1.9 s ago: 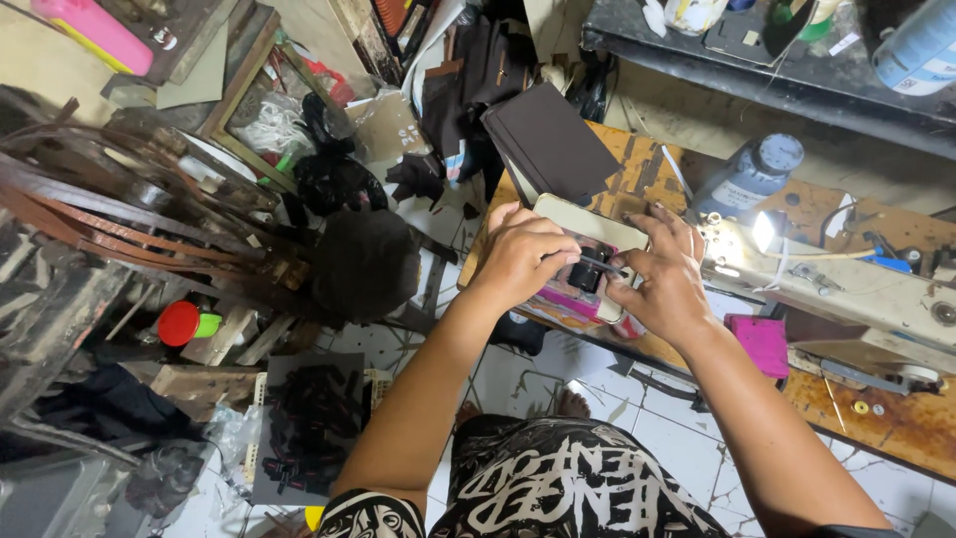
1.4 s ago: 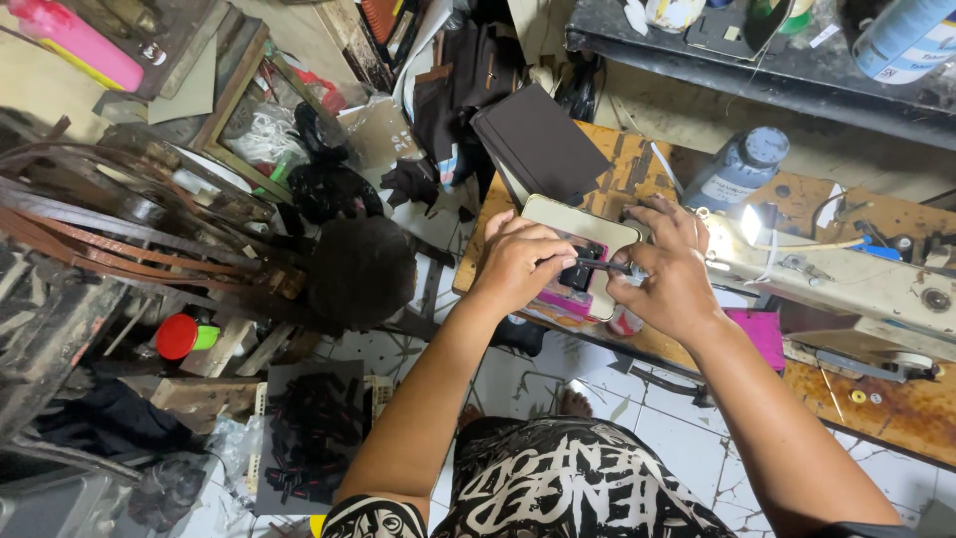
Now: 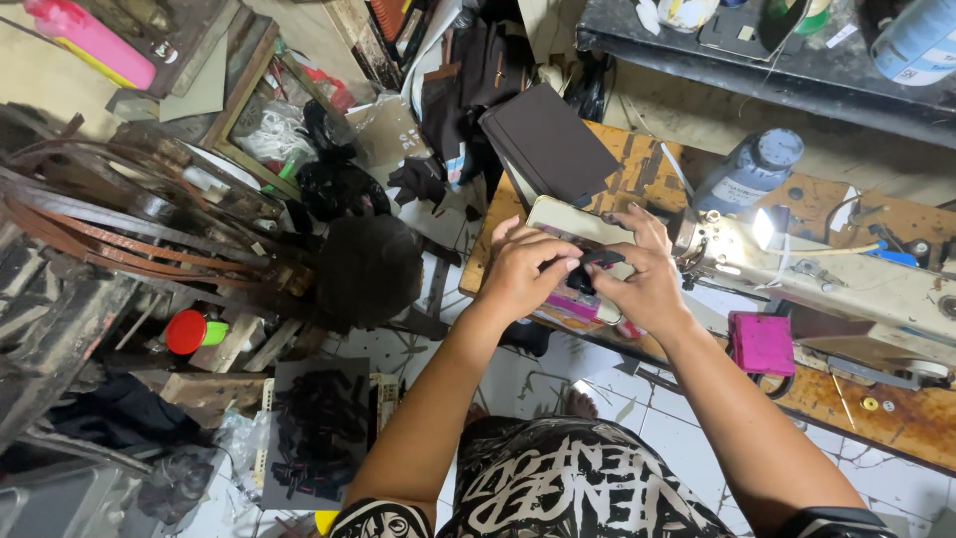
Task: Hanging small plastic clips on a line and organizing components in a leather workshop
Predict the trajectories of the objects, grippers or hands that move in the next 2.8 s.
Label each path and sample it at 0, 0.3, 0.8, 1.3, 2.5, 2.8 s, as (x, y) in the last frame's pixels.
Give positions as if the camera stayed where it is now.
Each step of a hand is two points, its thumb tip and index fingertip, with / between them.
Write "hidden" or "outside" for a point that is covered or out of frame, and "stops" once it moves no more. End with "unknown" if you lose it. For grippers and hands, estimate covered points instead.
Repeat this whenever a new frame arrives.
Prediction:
left hand: (575, 261)/(578, 254) (556, 250)/(566, 236) (590, 278)/(596, 234) (595, 267)/(597, 252) (597, 276)/(597, 264) (597, 275)/(598, 264)
right hand: (585, 270)/(594, 260) (593, 271)/(602, 260) (609, 276)/(615, 260) (602, 277)/(610, 261) (629, 288)/(637, 273) (628, 281)/(634, 270)

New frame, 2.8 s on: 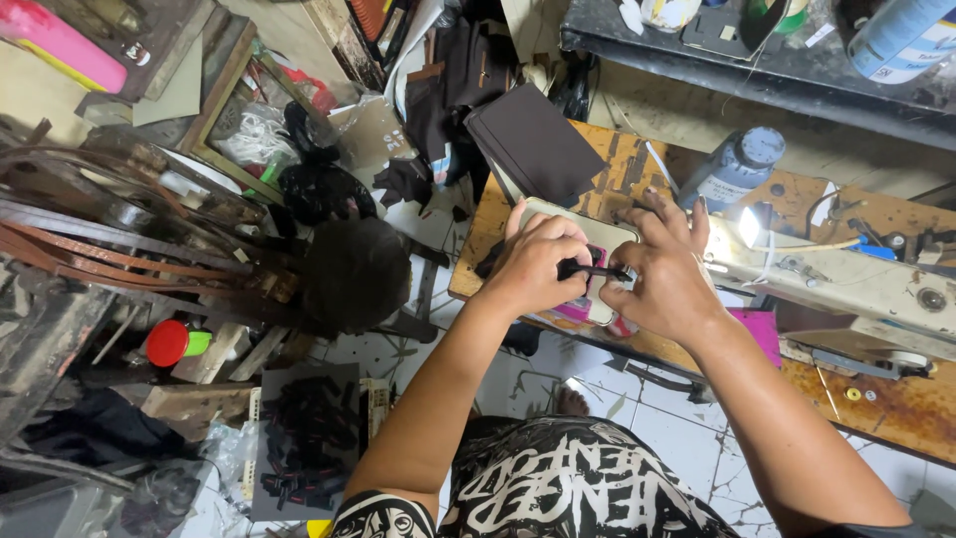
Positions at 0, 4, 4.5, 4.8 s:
black leather tag with red lettering: (593, 271) outside outside outside
right hand: (612, 284)/(618, 272) outside outside outside

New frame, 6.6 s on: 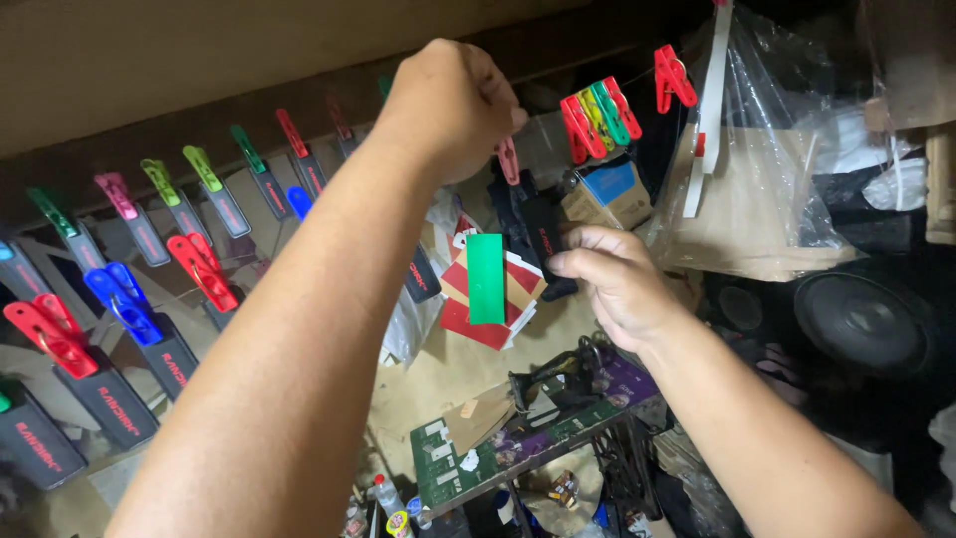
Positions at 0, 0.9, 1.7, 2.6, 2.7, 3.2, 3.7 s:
black leather tag with red lettering: (542, 236) (531, 221) (520, 216) (469, 239) (458, 246) stops
pink clothespin: (508, 157) (513, 165) (504, 166) (448, 185) stops
left hand: (513, 119)/(511, 121) (516, 122)/(516, 128) (507, 124)/(501, 127) (436, 144)/(437, 164) (430, 146)/(436, 170) (442, 125)/(406, 106) (624, 482)/(597, 472)
right hand: (554, 265)/(555, 259) (550, 250)/(543, 241) (528, 241)/(527, 229) (493, 250)/(493, 244) (499, 246)/(493, 242) (551, 310)/(547, 298) (630, 391)/(639, 405)

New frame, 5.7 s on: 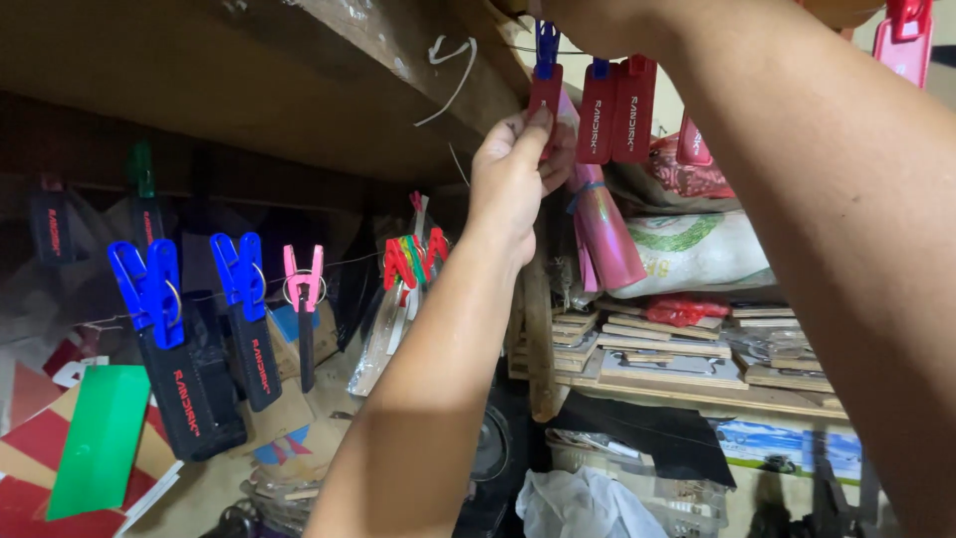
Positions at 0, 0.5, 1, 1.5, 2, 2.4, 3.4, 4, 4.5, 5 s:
bunch of red leather tags: (544, 102) (550, 101) (558, 119) (552, 126) (541, 122) (508, 89) (582, 126) (573, 160) (552, 327) (526, 394)
blue clothespin: (600, 67) (597, 63) (593, 59) (587, 65) (589, 64) (590, 60) (606, 50) (614, 54) (556, 88) (556, 88)
left hand: (549, 113)/(552, 115) (576, 81)/(607, 113) (591, 118)/(594, 120) (584, 125)/(589, 124) (581, 123)/(574, 124) (560, 63)/(549, 88) (596, 128)/(598, 118) (585, 166)/(585, 159) (564, 336)/(574, 331) (545, 397)/(554, 395)

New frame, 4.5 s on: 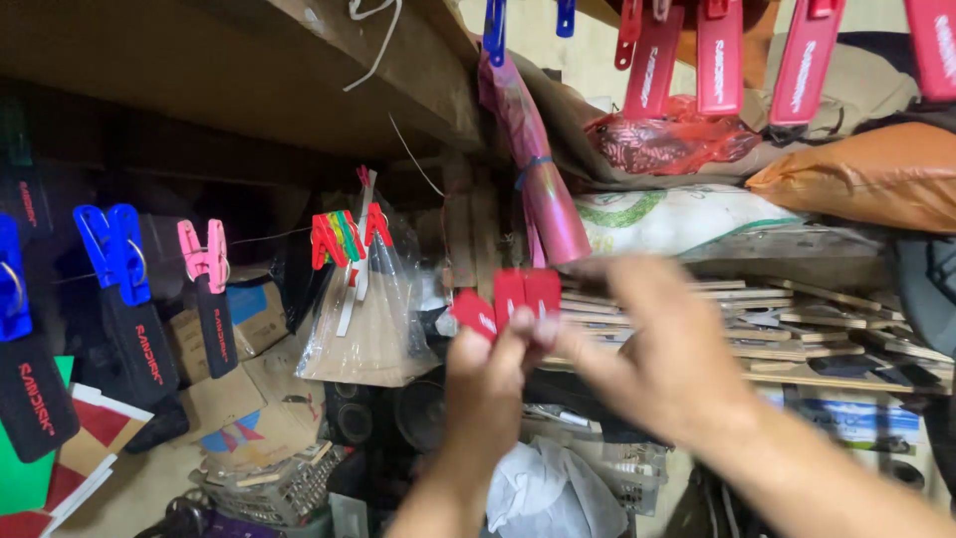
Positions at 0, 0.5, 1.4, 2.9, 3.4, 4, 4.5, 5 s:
bunch of red leather tags: (508, 303) (484, 370) (604, 456) (560, 299) (576, 116) (611, 123) (636, 117) (649, 121)
pale pink clothespin: hidden hidden hidden hidden hidden (627, 35) (633, 37) (664, 20)
left hand: (520, 311)/(530, 306) (503, 372)/(511, 369) (581, 435)/(624, 432) (598, 296)/(602, 305) (623, 106)/(610, 114) (650, 101)/(655, 112) (647, 85)/(683, 71) (683, 128)/(701, 115)
right hand: (552, 316)/(585, 291) (635, 399)/(634, 397) (629, 477)/(621, 459) (672, 370)/(671, 304) unknown

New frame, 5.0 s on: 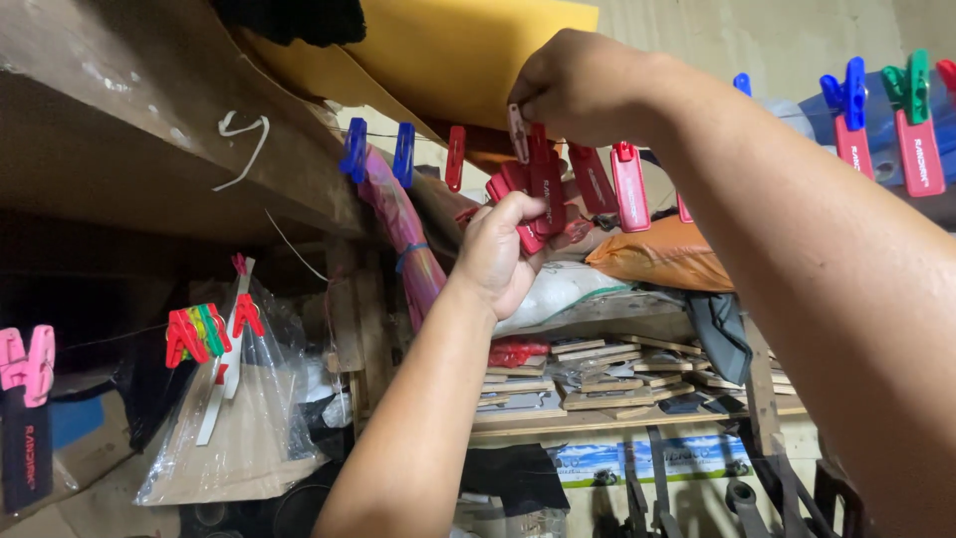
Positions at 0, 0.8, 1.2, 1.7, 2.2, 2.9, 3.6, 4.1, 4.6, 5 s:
bunch of red leather tags: (518, 202) (562, 198) (566, 209) (591, 196) (607, 217) (647, 214) (663, 211) (692, 220) (698, 261) (716, 296)
pale pink clothespin: (518, 133) (517, 158) stops
red clothespin: hidden (571, 136) (582, 143) (594, 139) (615, 132) (619, 158) stops
red clothespin: hidden hidden hidden (637, 135) (660, 139) (688, 153) stops
green clothespin: hidden hidden hidden hidden hidden (714, 132) (737, 152) stops
blue clothespin: hidden hidden hidden hidden hidden (720, 140) (711, 119) (718, 141) (746, 115) (752, 147)
left hand: (543, 207)/(554, 198) (601, 179)/(591, 194) (598, 209)/(614, 215) (603, 158)/(624, 162) (630, 205)/(634, 212) (640, 174)/(679, 180) (679, 185)/(696, 177) (705, 196)/(717, 206) (735, 255)/(718, 230) (757, 295)/(732, 280)
right hand: (540, 104)/(519, 124) (559, 97)/(560, 112) (572, 111)/(571, 99) (604, 100)/(600, 109) (619, 106)/(603, 99) (665, 99)/(660, 106) (704, 72)/(692, 79) (702, 110)/(692, 104) (750, 137)/(741, 66) (856, 162)/(834, 125)

